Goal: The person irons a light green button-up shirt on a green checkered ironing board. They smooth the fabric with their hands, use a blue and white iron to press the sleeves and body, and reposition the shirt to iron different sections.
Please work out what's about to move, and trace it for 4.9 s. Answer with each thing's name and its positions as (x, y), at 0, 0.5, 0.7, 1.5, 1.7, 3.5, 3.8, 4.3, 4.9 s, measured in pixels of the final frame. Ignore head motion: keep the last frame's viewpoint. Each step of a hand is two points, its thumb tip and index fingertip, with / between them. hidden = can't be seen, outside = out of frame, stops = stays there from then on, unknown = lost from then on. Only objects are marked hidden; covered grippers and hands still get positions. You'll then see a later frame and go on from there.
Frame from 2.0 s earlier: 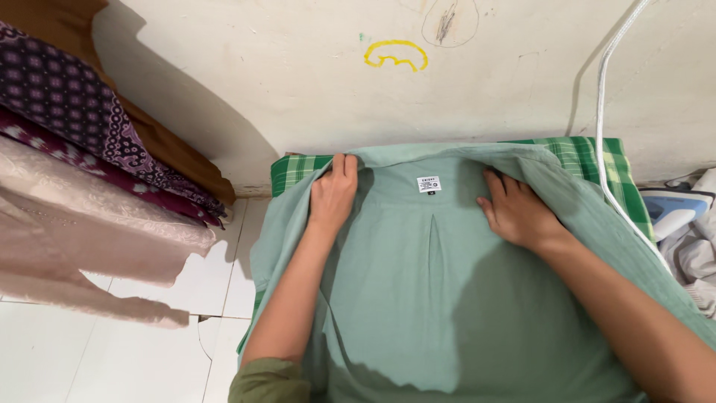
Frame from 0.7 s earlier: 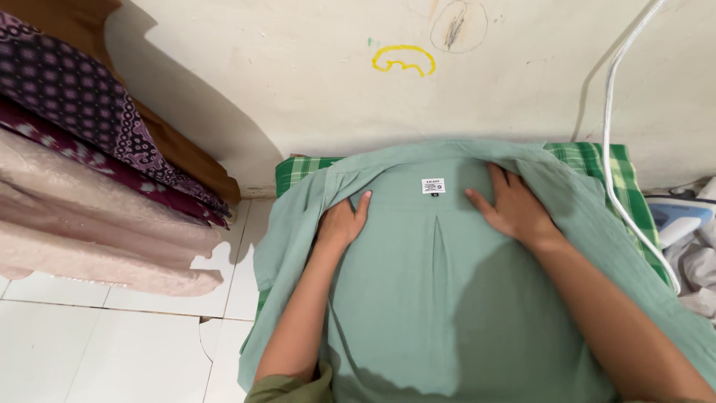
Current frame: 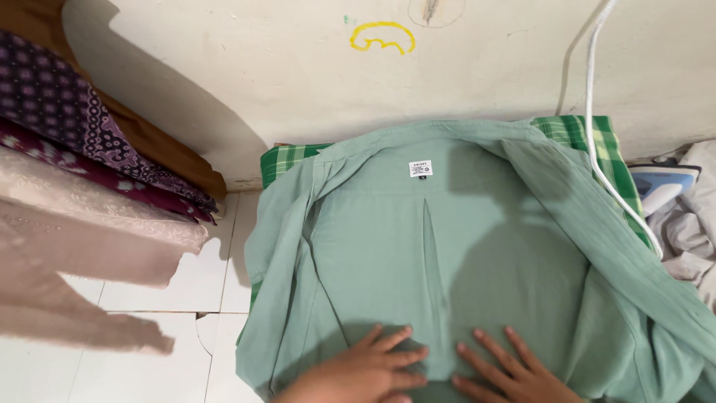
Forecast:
light green button-up shirt: (442, 269) (455, 278) (447, 278) (445, 280) (464, 273) (435, 263) stops
blue and white iron: (662, 188) (662, 188) (662, 188) (662, 188) (662, 188) (605, 171) (444, 187) (426, 188) (437, 189)
left hand: outside/(423, 383) (509, 240)/(510, 201) (549, 250)/(548, 206) (552, 244)/(561, 217) (564, 274)/(565, 227) (370, 280)/(368, 246) (383, 303)/(375, 291) (446, 394)/(441, 386) (444, 402)/(446, 393)
right hand: (479, 399)/(455, 375) outside outside outside outside (616, 243)/(584, 202) (440, 189)/(426, 177) (397, 199)/(421, 178) (411, 199)/(430, 174)

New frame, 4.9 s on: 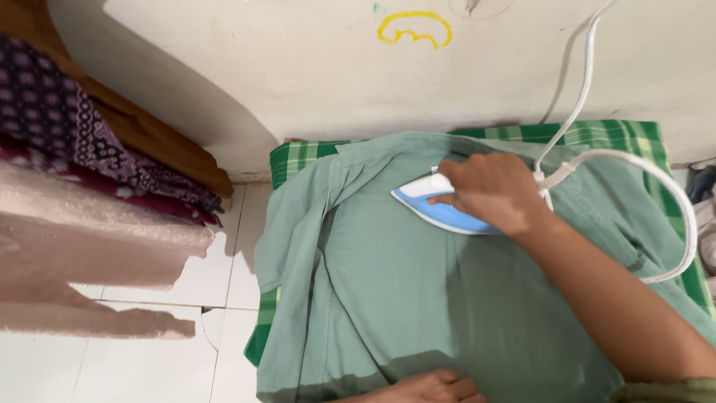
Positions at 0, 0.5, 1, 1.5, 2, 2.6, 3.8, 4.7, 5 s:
light green button-up shirt: (461, 274) (461, 274) (461, 274) (461, 274) (461, 274) (453, 270) (454, 261) (452, 266) (441, 266)
blue and white iron: (472, 201) (470, 253) (483, 307) (472, 249) (469, 178) (443, 189) (419, 174) (401, 184) (406, 210)
left hand: outside outside outside/(473, 398) outside/(478, 400) (450, 398)/(461, 387) (316, 174)/(305, 165) (266, 184)/(263, 188) (335, 240)/(293, 207) (293, 257)/(261, 225)
right hand: (432, 205)/(452, 180) (439, 256)/(448, 227) (466, 314)/(460, 298) (445, 256)/(453, 231) (428, 171)/(458, 156) (403, 171)/(426, 162) (375, 152)/(401, 145) (350, 163)/(374, 158) (354, 188)/(381, 182)

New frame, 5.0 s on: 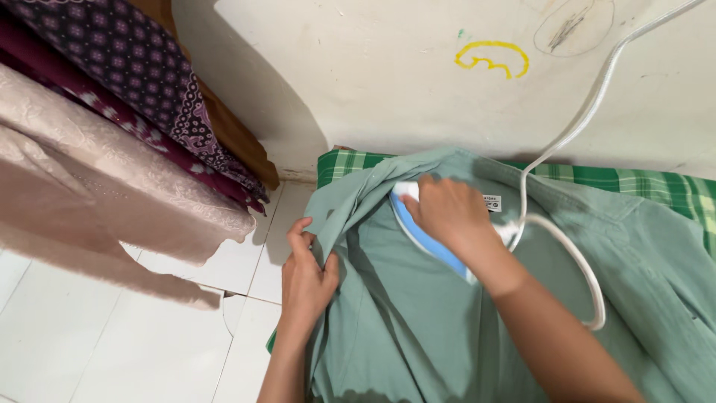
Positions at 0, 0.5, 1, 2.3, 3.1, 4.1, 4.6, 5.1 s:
blue and white iron: (442, 227) (437, 236) (445, 255) (438, 272) (396, 267) (413, 302) (404, 301) (419, 309)
left hand: (332, 253)/(308, 217) (345, 274)/(314, 240) (367, 298)/(319, 249) (314, 318)/(282, 289) (302, 321)/(271, 294) (302, 324)/(274, 291) (303, 324)/(277, 289) (303, 323)/(280, 287)
right hand: (403, 197)/(430, 196) (396, 207)/(421, 204) (402, 231)/(428, 226) (392, 268)/(414, 252) (363, 286)/(378, 265) (375, 323)/(390, 298) (360, 313)/(385, 296) (377, 326)/(397, 300)

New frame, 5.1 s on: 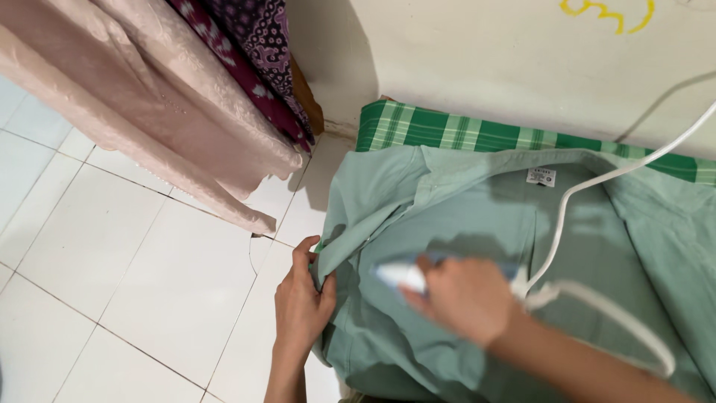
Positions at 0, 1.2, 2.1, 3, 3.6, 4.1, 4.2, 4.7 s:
light green button-up shirt: (515, 280) (516, 288) (520, 290) (535, 306) (535, 306) (535, 306) (532, 310) (536, 316)
blue and white iron: (450, 280) (445, 263) (460, 273) (600, 249) (619, 327) outside outside outside
left hand: (329, 274)/(313, 236) (338, 261)/(332, 240) (364, 271)/(337, 238) outside outside (538, 291)/(566, 286) (576, 256)/(616, 253) (657, 222)/(687, 212)
right hand: (404, 289)/(427, 268) (402, 263)/(430, 252) (419, 282)/(439, 261) (553, 231)/(576, 220) (582, 291)/(610, 287) outside (693, 400)/outside (690, 390)/outside

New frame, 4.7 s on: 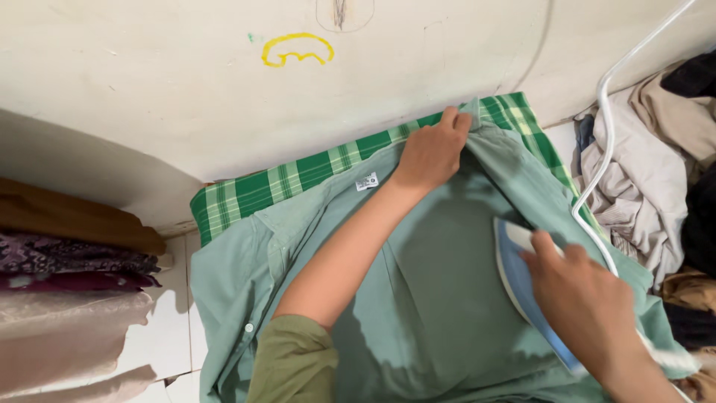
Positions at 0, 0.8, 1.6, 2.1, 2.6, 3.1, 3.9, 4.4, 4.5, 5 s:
light green button-up shirt: (414, 274) (410, 276) (408, 274) (405, 278) (405, 273) (409, 269) (407, 270) (408, 264) (406, 263) (402, 261)
blue and white iron: (546, 289) (478, 199) (475, 195) (465, 184) (457, 188) (449, 194) (430, 191) (413, 188) (407, 182) (413, 181)
left hand: (449, 143)/(458, 126) (415, 191)/(414, 161) (358, 207)/(330, 174) (351, 209)/(321, 179) (342, 209)/(310, 180) (327, 221)/(287, 197) (286, 217)/(261, 193) (268, 192)/(256, 196) (260, 187)/(258, 193) (221, 231)/(223, 237)
right hand: (527, 257)/(543, 249) (450, 156)/(468, 141) (443, 155)/(463, 143) (431, 150)/(451, 133) (423, 156)/(441, 138) (417, 160)/(436, 141) (394, 165)/(407, 137) (372, 168)/(388, 149) (367, 160)/(382, 140) (377, 170)/(390, 144)

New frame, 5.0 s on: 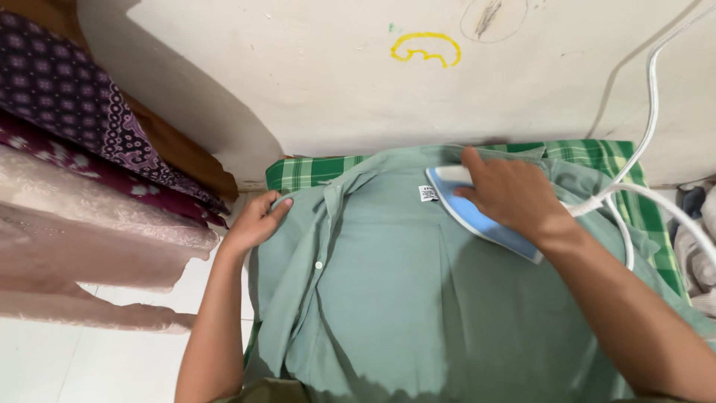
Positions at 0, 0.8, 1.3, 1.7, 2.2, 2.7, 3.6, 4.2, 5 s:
blue and white iron: (490, 210) (460, 204) (437, 198) (446, 234) (413, 194) (405, 189) (408, 202) (428, 211) (402, 215)
left hand: (291, 202)/(289, 209) (289, 203)/(287, 217) (292, 207)/(286, 219) (290, 204)/(285, 216) (287, 201)/(285, 216) (280, 196)/(280, 208) (281, 194)/(287, 205) (348, 179)/(335, 175) (350, 167)/(343, 164)
right hand: (457, 190)/(477, 169) (424, 198)/(448, 180) (401, 193)/(421, 176) (416, 248)/(422, 222) (382, 207)/(388, 184) (369, 199)/(380, 175) (378, 217)/(386, 191) (403, 224)/(414, 197) (374, 233)/(380, 209)

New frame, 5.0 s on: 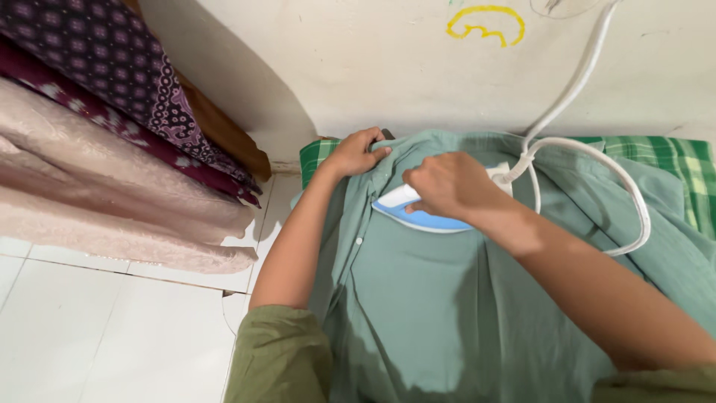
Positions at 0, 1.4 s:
blue and white iron: (442, 201) (616, 304)
left hand: (388, 151)/(380, 148) (356, 152)/(347, 136)
right hand: (411, 218)/(418, 194) (602, 300)/(625, 280)

